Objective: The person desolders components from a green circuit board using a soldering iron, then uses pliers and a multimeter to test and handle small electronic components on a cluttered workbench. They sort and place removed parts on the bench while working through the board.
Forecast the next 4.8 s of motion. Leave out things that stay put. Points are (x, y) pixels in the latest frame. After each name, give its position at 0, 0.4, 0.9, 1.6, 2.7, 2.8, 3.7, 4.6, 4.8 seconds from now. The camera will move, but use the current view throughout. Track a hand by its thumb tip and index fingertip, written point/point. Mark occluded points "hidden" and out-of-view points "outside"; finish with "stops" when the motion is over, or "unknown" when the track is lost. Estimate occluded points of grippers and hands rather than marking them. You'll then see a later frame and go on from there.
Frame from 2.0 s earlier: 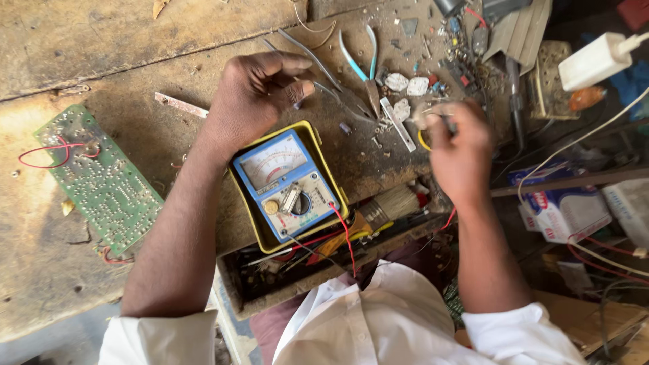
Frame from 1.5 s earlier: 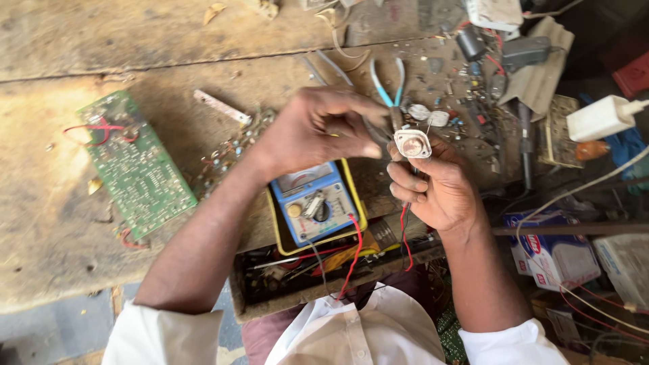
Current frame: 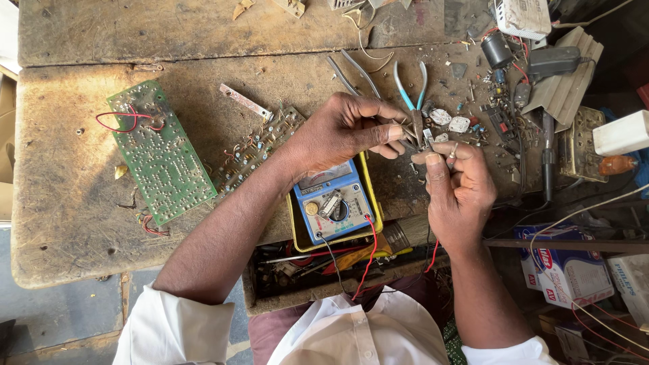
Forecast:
silver metal-can power transistor: (405, 131) (406, 131) (407, 129) (404, 125) (388, 130) (387, 132) (392, 139) stops
multimeter probe with red lead: (450, 167) (446, 165) (445, 164) (436, 164) (448, 166) (446, 167) (436, 173) (436, 163) (433, 162)
left hand: (394, 132)/(409, 121) (397, 137)/(412, 118) (397, 120)/(398, 133) (395, 115)/(394, 122) (390, 140)/(403, 125) (389, 141)/(405, 126) (390, 148)/(401, 134) (389, 148)/(399, 139) (389, 147)/(396, 140)
right hand: (432, 158)/(437, 149) (427, 159)/(432, 149) (426, 157)/(431, 150) (417, 157)/(421, 149) (430, 151)/(435, 141) (427, 151)/(432, 140) (425, 153)/(427, 147) (415, 150)/(412, 144) (411, 148)/(408, 142)

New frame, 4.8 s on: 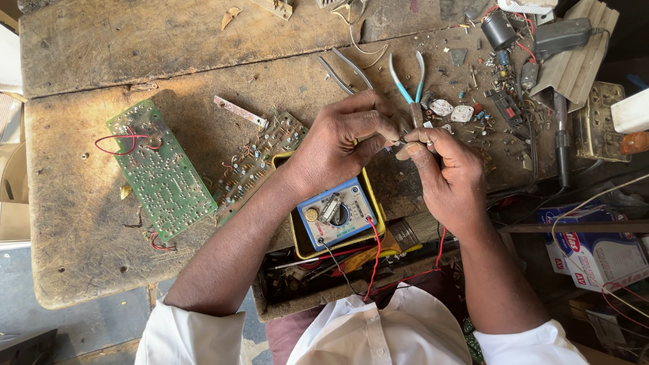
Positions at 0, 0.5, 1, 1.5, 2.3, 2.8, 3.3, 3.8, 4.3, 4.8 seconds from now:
silver metal-can power transistor: (393, 140) (383, 131) (393, 131) (390, 128) (388, 122) (392, 121) (392, 122) (388, 124) (390, 123) (394, 131)
multimeter probe with red lead: (436, 156) (441, 160) (430, 143) (428, 141) (411, 146) (412, 146) (411, 143) (413, 144) (432, 164) (430, 154)
left hand: (388, 144)/(393, 137) (383, 137)/(383, 129) (386, 136)/(396, 124) (385, 126)/(394, 120) (383, 117)/(389, 115) (387, 115)/(394, 112) (386, 116)/(395, 111) (386, 118)/(392, 114) (385, 119)/(393, 114) (389, 129)/(398, 122)
right hand: (412, 144)/(408, 137) (419, 136)/(421, 121) (403, 131)/(408, 126) (401, 129)/(407, 122) (399, 151)/(403, 132) (398, 148)/(398, 131) (400, 148)/(402, 133) (401, 148)/(402, 132) (411, 149)/(413, 136) (409, 155)/(410, 139)

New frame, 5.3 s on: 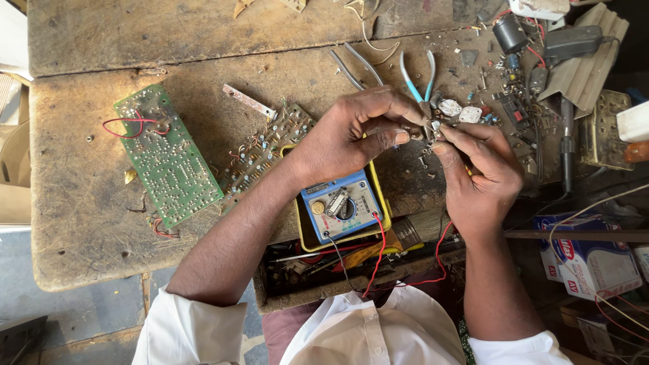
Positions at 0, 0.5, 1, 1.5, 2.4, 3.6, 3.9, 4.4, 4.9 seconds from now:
silver metal-can power transistor: (414, 133) (417, 135) (404, 120) (405, 122) (404, 113) (410, 111) (411, 115) (409, 120) (409, 126)
multimeter probe with red lead: (458, 152) (451, 149) (445, 139) (443, 144) (434, 164) (438, 164) (439, 162) (432, 157) (420, 154)
multimeter probe with black lead: (436, 145) (434, 146) (437, 149) (432, 147) (420, 146) (419, 144) (422, 142) (416, 142) (438, 148)
left hand: (402, 139)/(420, 123) (406, 137)/(421, 119) (400, 120)/(411, 111) (400, 127)/(419, 107) (397, 118)/(399, 104) (398, 121)/(412, 100) (400, 122)/(418, 103) (405, 139)/(423, 107) (404, 144)/(424, 110)
right hand: (437, 145)/(446, 127) (431, 148)/(439, 130) (444, 143)/(444, 130) (446, 152)/(438, 139) (419, 159)/(423, 140) (418, 157)/(424, 139) (419, 151)/(426, 133) (416, 149)/(421, 133) (434, 143)/(438, 131)

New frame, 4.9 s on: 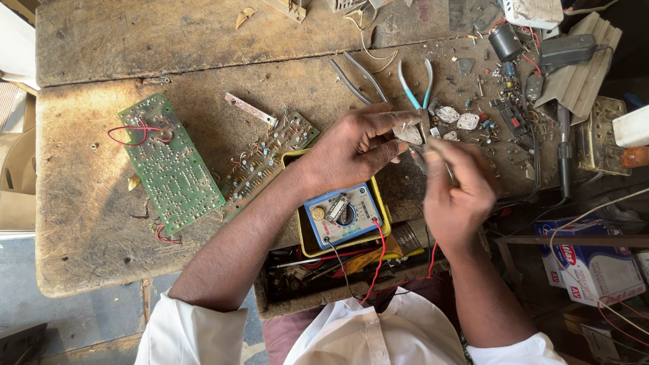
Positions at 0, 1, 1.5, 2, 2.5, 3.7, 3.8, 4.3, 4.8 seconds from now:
silver metal-can power transistor: (408, 133) (411, 143) (412, 144) (406, 144) (411, 144) stops
multimeter probe with red lead: (419, 160) (420, 177) (420, 180) (416, 180) (418, 182) stops
left hand: (403, 150)/(422, 117) (403, 157)/(424, 131) (403, 157)/(428, 134) (396, 158)/(424, 133) (400, 157)/(425, 142) (400, 160)/(426, 138) (400, 160)/(426, 136) (400, 163)/(428, 141) (401, 162)/(428, 145)

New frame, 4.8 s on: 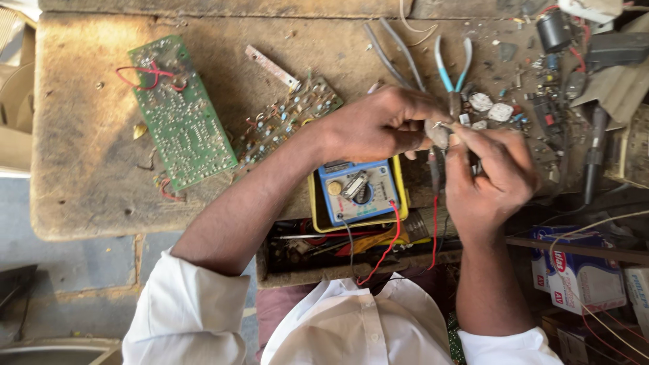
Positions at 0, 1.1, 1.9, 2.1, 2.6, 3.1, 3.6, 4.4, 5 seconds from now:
silver metal-can power transistor: (438, 134) (433, 135) (437, 111) (434, 111) (433, 126) (434, 132) (431, 135) stops
multimeter probe with red lead: (435, 172) (430, 173) (444, 153) (486, 154) (479, 133) (479, 131) (477, 132) (476, 160) (473, 161)
multimeter probe with black lead: (467, 146) (467, 149) (442, 179) (473, 153) (464, 135) (464, 138) (462, 139) (451, 150) (449, 152)
left hand: (425, 146)/(457, 131) (423, 151)/(450, 140) (427, 132)/(459, 105) (422, 131)/(453, 99) (417, 137)/(438, 126) (422, 125)/(439, 121) (427, 127)/(438, 127) stops
right hand: (462, 141)/(462, 131) (464, 144)/(466, 127) (432, 177)/(433, 165) (464, 157)/(470, 147) (451, 133)/(461, 120) (450, 135)/(460, 121) (448, 135)/(456, 123) (461, 145)/(463, 130) (456, 146)/(460, 133)

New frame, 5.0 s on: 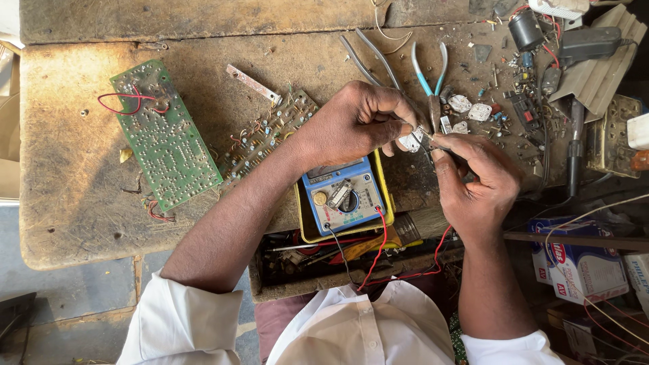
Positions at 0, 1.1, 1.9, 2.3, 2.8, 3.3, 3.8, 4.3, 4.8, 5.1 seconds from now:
silver metal-can power transistor: (411, 139) (408, 131) (407, 128) (409, 133) (414, 129) (411, 142) (488, 80) (482, 85) stops
silver metal-can power transistor: (459, 103) (459, 103) (459, 103) (459, 103) (459, 103) (459, 103) (459, 103) (459, 102) (473, 102) (426, 123)
multimeter probe with red lead: (456, 162) (437, 161) (437, 164) (440, 154) (464, 145) (429, 156) (510, 82) (483, 114) (495, 118) (471, 138)
multimeter probe with black lead: (432, 154) (421, 153) (429, 162) (433, 161) (442, 143) (418, 155) (441, 142) (462, 130) (481, 119) (454, 137)
left hand: (405, 131)/(414, 132) (408, 119)/(412, 121) (408, 118)/(413, 121) (402, 124)/(411, 124) (392, 129)/(408, 122) (393, 146)/(413, 97) (386, 131)/(413, 90) (388, 131)/(413, 94) (399, 138)/(422, 108) (411, 156)/(428, 111)
right hand: (439, 148)/(441, 136) (422, 156)/(419, 147) (432, 164)/(437, 147) (418, 150)/(435, 132) (435, 137)/(442, 130) (414, 146)/(413, 133) (490, 78)/(492, 76) (459, 111)/(472, 107) (465, 111)/(467, 106) (432, 128)/(433, 124)

